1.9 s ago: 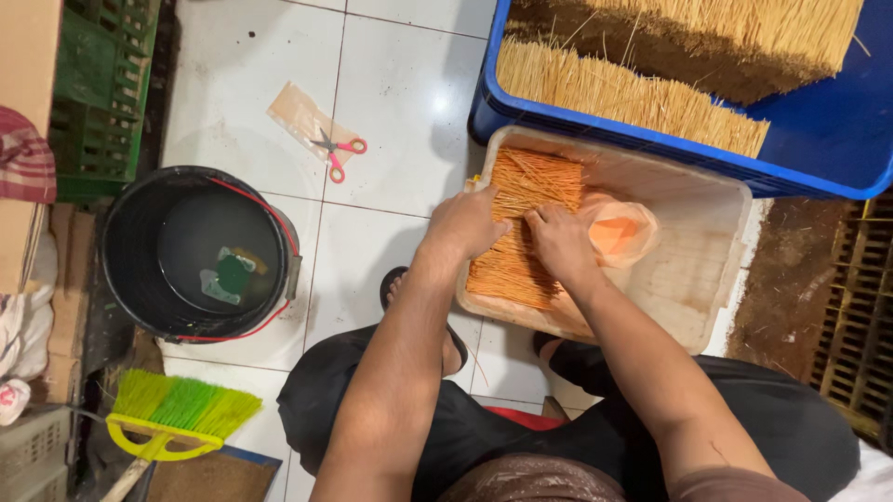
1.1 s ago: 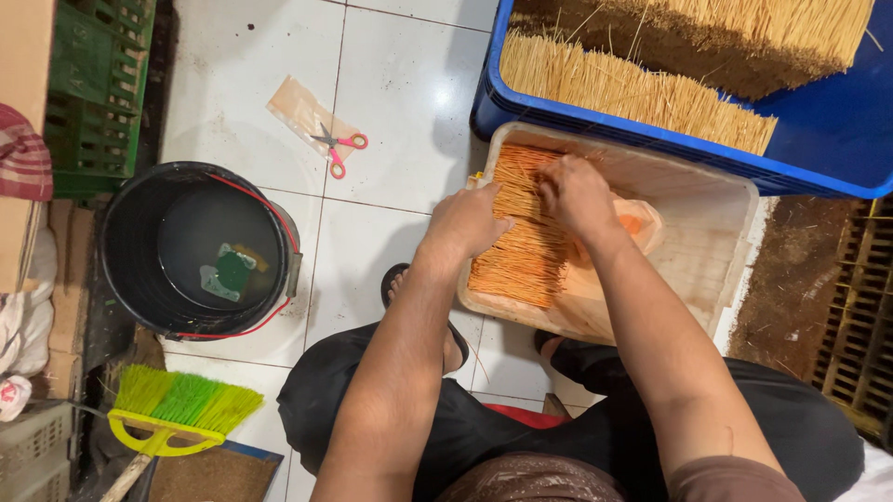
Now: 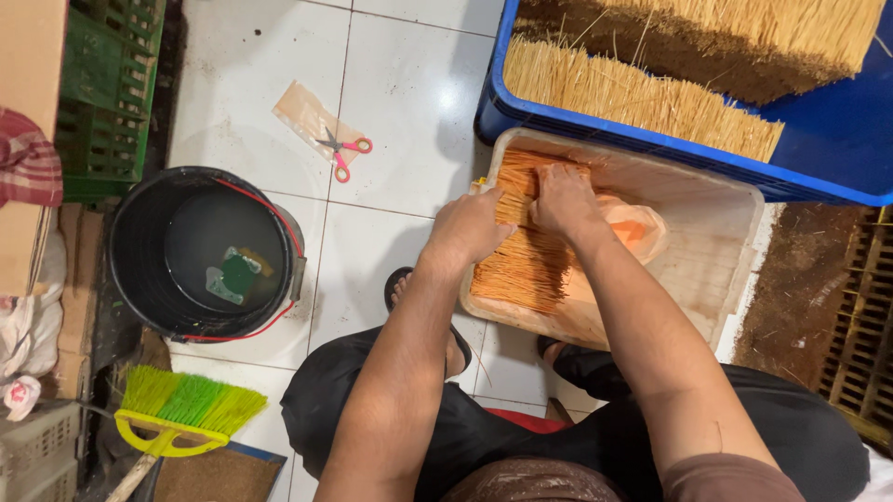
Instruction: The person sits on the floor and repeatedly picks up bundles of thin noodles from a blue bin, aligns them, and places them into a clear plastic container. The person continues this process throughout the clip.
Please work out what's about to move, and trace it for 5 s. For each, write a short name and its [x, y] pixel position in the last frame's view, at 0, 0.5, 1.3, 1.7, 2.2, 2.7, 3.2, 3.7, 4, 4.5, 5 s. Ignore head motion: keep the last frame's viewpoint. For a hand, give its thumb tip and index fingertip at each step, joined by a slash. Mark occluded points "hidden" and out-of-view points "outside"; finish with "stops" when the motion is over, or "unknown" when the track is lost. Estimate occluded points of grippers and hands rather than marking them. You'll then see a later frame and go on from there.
right hand: [536, 204]/[545, 170] [536, 202]/[540, 174] [553, 194]/[551, 171] [541, 203]/[542, 189] [527, 231]/[535, 221] [527, 233]/[528, 224] [535, 230]/[543, 196] [526, 228]/[535, 192] [528, 237]/[531, 200] [536, 232]/[536, 188] [551, 195]/[547, 188]

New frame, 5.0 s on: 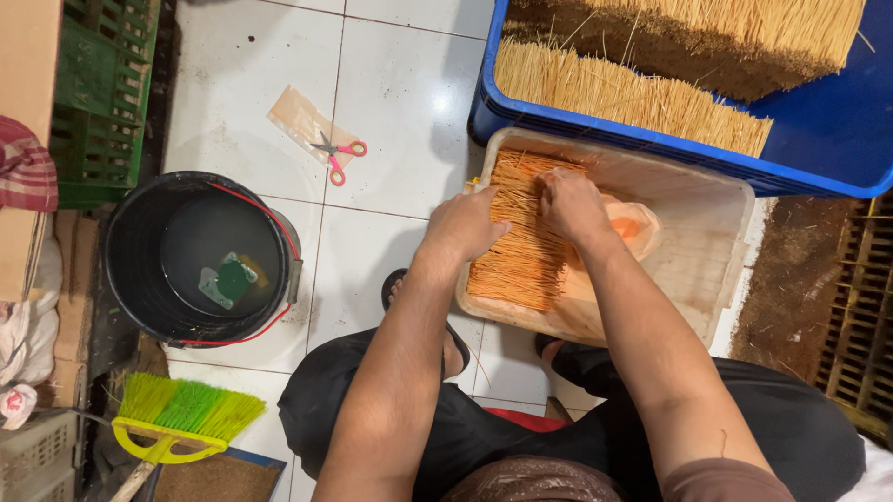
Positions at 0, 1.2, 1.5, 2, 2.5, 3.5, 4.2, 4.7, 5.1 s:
right hand: [547, 193]/[543, 185] [535, 234]/[530, 229] [600, 172]/[591, 188] [593, 176]/[573, 186] [597, 212]/[574, 209] [561, 263]/[584, 250] [507, 300]/[511, 269] [500, 294]/[510, 251] [499, 293]/[518, 242]

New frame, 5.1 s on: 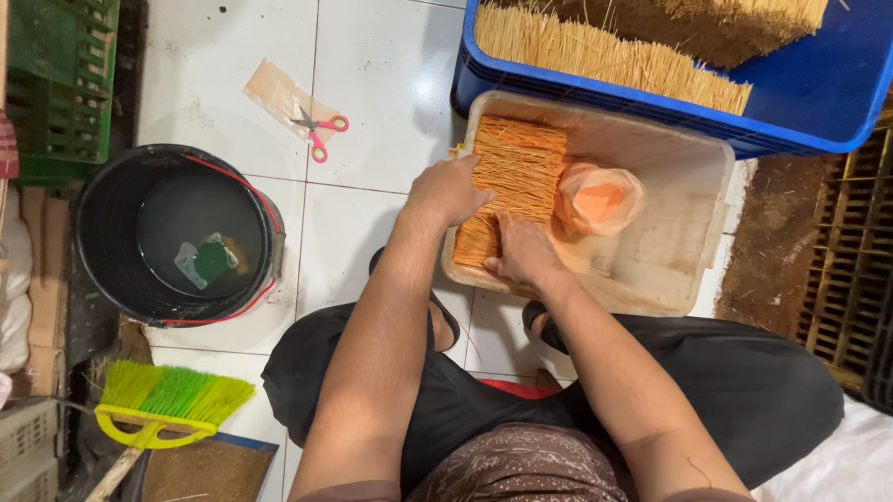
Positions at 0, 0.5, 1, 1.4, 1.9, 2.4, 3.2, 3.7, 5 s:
right hand: [487, 264]/[505, 214] [490, 271]/[502, 232] [503, 266]/[499, 228] [500, 273]/[500, 224] [497, 253]/[501, 209] [507, 248]/[512, 218] [516, 234]/[509, 219] [507, 229]/[502, 222] [557, 202]/[554, 198]

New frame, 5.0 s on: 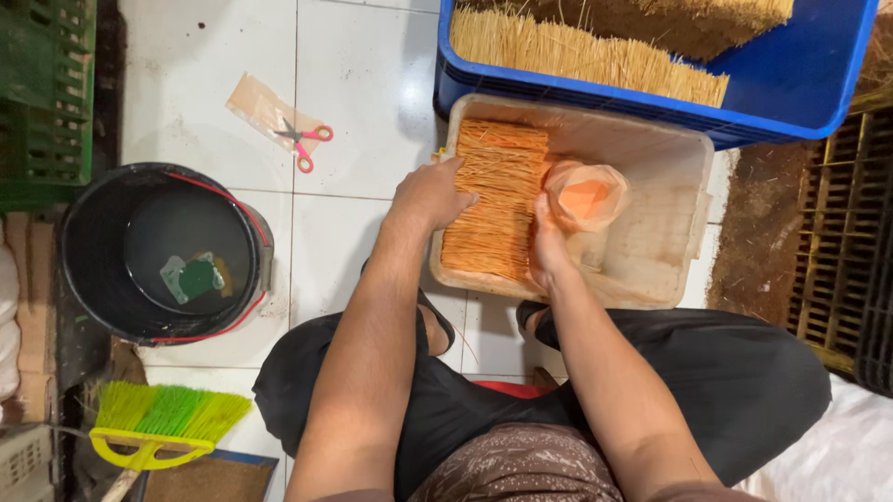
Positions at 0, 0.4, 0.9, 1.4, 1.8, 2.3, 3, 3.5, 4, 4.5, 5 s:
right hand: [543, 199]/[540, 196] [559, 205]/[535, 202] [507, 249]/[504, 239] [574, 188]/[575, 181] [565, 207]/[565, 200] [560, 189]/[560, 177] [531, 190]/[513, 188] [476, 169]/[475, 169] [514, 189]/[511, 177] [513, 177]/[499, 172] [506, 136]/[503, 124]

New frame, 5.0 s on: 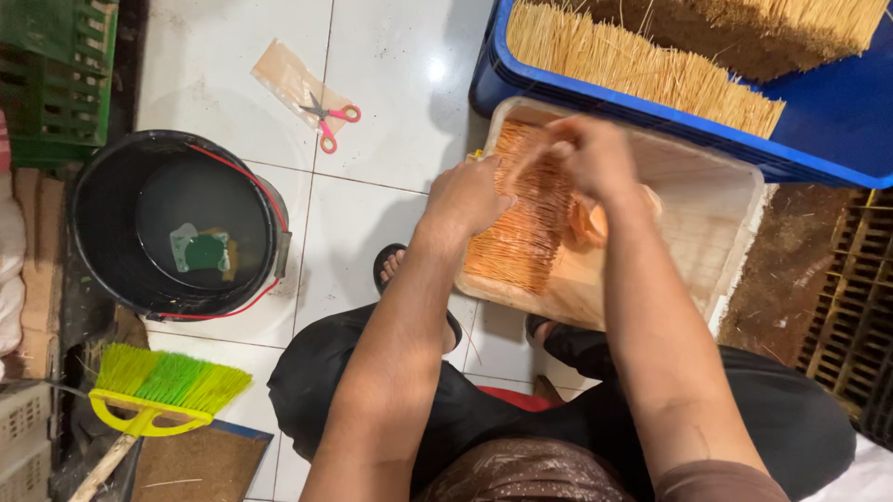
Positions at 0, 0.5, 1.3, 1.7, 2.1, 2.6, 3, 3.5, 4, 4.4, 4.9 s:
left hand: [512, 201]/[494, 157] [508, 205]/[491, 166] [516, 200]/[495, 166] [514, 201]/[498, 169] [519, 201]/[497, 166] [512, 202]/[495, 172] [515, 200]/[501, 173] [514, 207]/[500, 168] [508, 206]/[494, 166] [507, 208]/[494, 169] [511, 208]/[496, 177]
right hand: [553, 144]/[552, 130] [593, 228]/[599, 220] [585, 212]/[584, 193] [569, 171]/[559, 164] [571, 142]/[572, 125] [603, 143]/[586, 149] [600, 158]/[578, 157] [572, 223]/[559, 219] [545, 250]/[556, 239] [565, 237]/[559, 252] [537, 251]/[552, 232]

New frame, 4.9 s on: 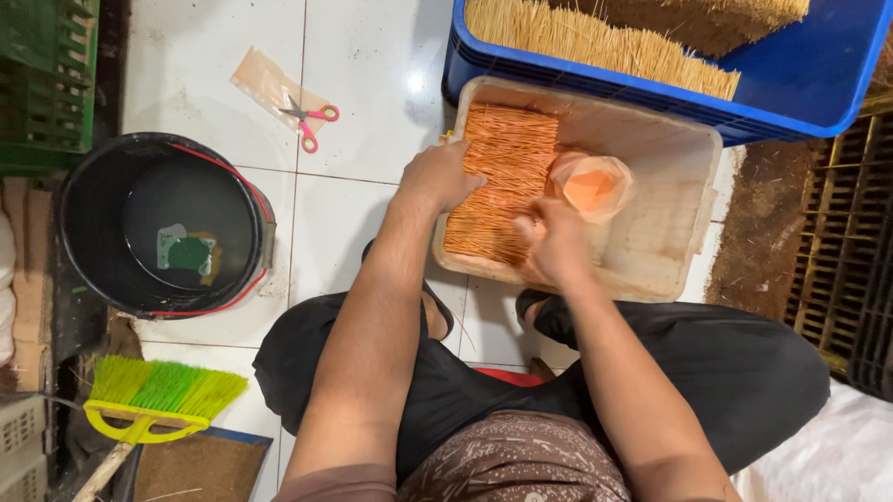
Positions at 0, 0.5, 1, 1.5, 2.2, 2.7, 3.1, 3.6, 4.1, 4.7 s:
right hand: [515, 226]/[528, 209] [491, 259]/[490, 230] [488, 250]/[491, 212] [490, 255]/[490, 215] [498, 240]/[492, 228] [499, 234]/[488, 225] [494, 243]/[484, 219] [493, 253]/[484, 216] [491, 233]/[489, 228] [503, 213]/[500, 211]

